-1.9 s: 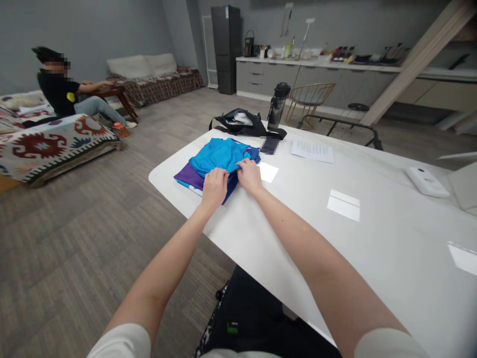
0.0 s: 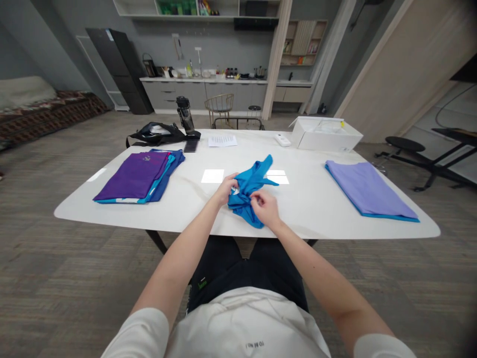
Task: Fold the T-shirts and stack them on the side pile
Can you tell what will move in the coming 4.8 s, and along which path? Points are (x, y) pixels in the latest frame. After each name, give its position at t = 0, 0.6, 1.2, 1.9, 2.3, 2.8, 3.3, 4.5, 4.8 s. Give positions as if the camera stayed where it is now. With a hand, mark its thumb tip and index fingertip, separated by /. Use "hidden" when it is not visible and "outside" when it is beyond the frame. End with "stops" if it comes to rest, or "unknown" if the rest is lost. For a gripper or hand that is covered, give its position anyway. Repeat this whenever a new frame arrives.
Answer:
left hand: (238, 186)/(241, 181) (241, 182)/(235, 183) (241, 181)/(237, 185) (236, 169)/(231, 164) (238, 162)/(239, 162) (210, 151)/(213, 154) (193, 169)/(183, 160) (225, 173)/(223, 173) (222, 158)/(223, 157)
right hand: (254, 196)/(251, 196) (248, 183)/(255, 191) (258, 186)/(254, 168) (265, 162)/(268, 168) (255, 158)/(251, 160) (250, 183)/(246, 181) (290, 175)/(286, 172) (252, 174)/(260, 180) (256, 178)/(256, 176)

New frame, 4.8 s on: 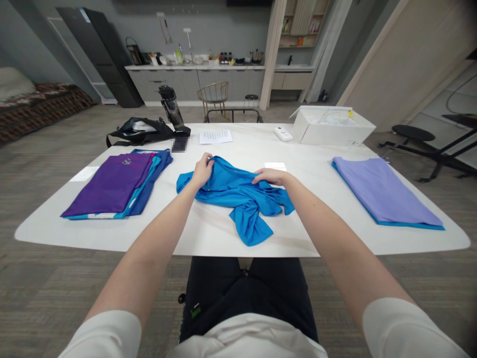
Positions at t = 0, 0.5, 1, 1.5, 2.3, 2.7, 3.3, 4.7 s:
bright blue T-shirt with chest logos: (238, 193) (241, 195) (241, 190) (240, 183) (242, 185) (243, 186) (245, 185) (243, 181)
left hand: (213, 161)/(214, 159) (214, 166)/(215, 160) (215, 166)/(213, 166) (211, 140)/(209, 133) (209, 166)/(202, 163) (218, 170)/(217, 166) (227, 166)/(225, 161) (225, 139)/(221, 131)
right hand: (253, 185)/(253, 182) (264, 183)/(260, 181) (266, 167)/(266, 166) (266, 143)/(268, 139) (288, 164)/(289, 165) (268, 172)/(271, 170) (263, 168)/(265, 162) (254, 139)/(255, 132)

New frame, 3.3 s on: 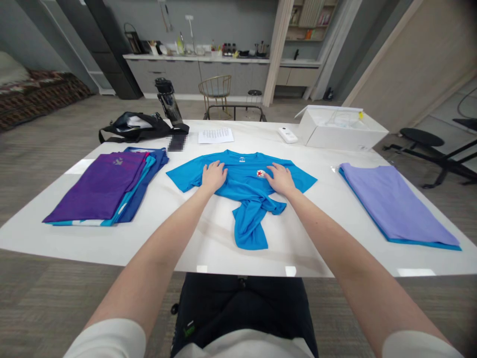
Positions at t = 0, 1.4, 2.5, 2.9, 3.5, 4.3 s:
bright blue T-shirt with chest logos: (245, 190) (243, 184) (239, 185) (240, 192) (238, 194) (236, 204)
left hand: (227, 169)/(224, 163) (225, 139)/(221, 130) (242, 218)/(239, 202) (224, 214)/(222, 200) (210, 235)/(224, 222) (199, 245)/(205, 235)
right hand: (265, 173)/(267, 166) (257, 139)/(258, 131) (243, 229)/(243, 219) (257, 226)/(264, 227) (232, 248)/(233, 221) (273, 240)/(268, 231)

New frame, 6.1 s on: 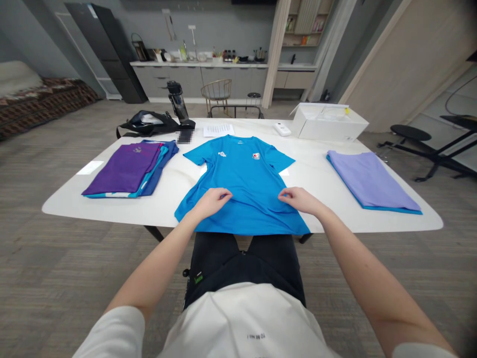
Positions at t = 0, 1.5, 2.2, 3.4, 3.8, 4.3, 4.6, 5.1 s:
bright blue T-shirt with chest logos: (241, 185) (244, 187) (245, 187) (245, 186) (245, 184) (246, 177) stops
left hand: (232, 196)/(233, 199) (225, 138)/(221, 135) (225, 135)/(223, 135) (202, 148)/(198, 149) (203, 141)/(201, 141) (216, 171)/(217, 167) (240, 207)/(240, 204) (250, 212)/(248, 213)
right hand: (279, 198)/(280, 200) (268, 137)/(269, 136) (259, 134)/(259, 135) (283, 149)/(285, 150) (285, 144)/(287, 145) (282, 167)/(282, 166) (261, 204)/(261, 204) (258, 214)/(257, 213)

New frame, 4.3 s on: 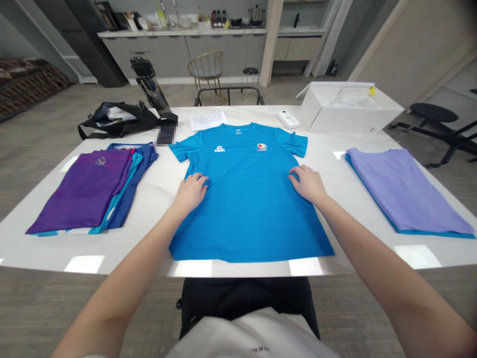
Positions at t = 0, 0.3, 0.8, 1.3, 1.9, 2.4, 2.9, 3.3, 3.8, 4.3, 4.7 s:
bright blue T-shirt with chest logos: (244, 192) (243, 192) (244, 201) (243, 200) (242, 204) (245, 207) (244, 207) (243, 201) (250, 200) (248, 191) (250, 190)
left hand: (206, 186)/(207, 179) (238, 245)/(238, 237) (252, 257)/(249, 252) (214, 250)/(222, 238) (155, 259)/(166, 244) (166, 271)/(178, 266) (204, 225)/(208, 218) (191, 163)/(191, 157) (236, 139)/(239, 138) (270, 130)/(270, 128) (271, 127)/(271, 127)
right hand: (290, 176)/(290, 174) (266, 237)/(266, 235) (262, 254)/(260, 251) (288, 247)/(283, 242) (327, 250)/(321, 241) (339, 263)/(330, 257) (301, 220)/(300, 217) (296, 160)/(296, 159) (296, 137)/(295, 135) (303, 141)/(307, 142) (307, 141)/(312, 144)

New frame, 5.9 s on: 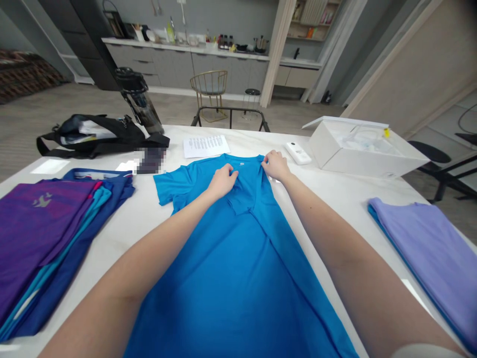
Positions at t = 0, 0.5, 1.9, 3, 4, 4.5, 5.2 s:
bright blue T-shirt with chest logos: (231, 249) (234, 248) (222, 294) outside outside outside (219, 349)
left hand: (236, 172)/(234, 174) (226, 165)/(224, 161) (277, 300)/(284, 281) outside outside outside outside
right hand: (264, 163)/(264, 164) (262, 160)/(265, 156) (314, 306)/(311, 291) outside outside outside outside

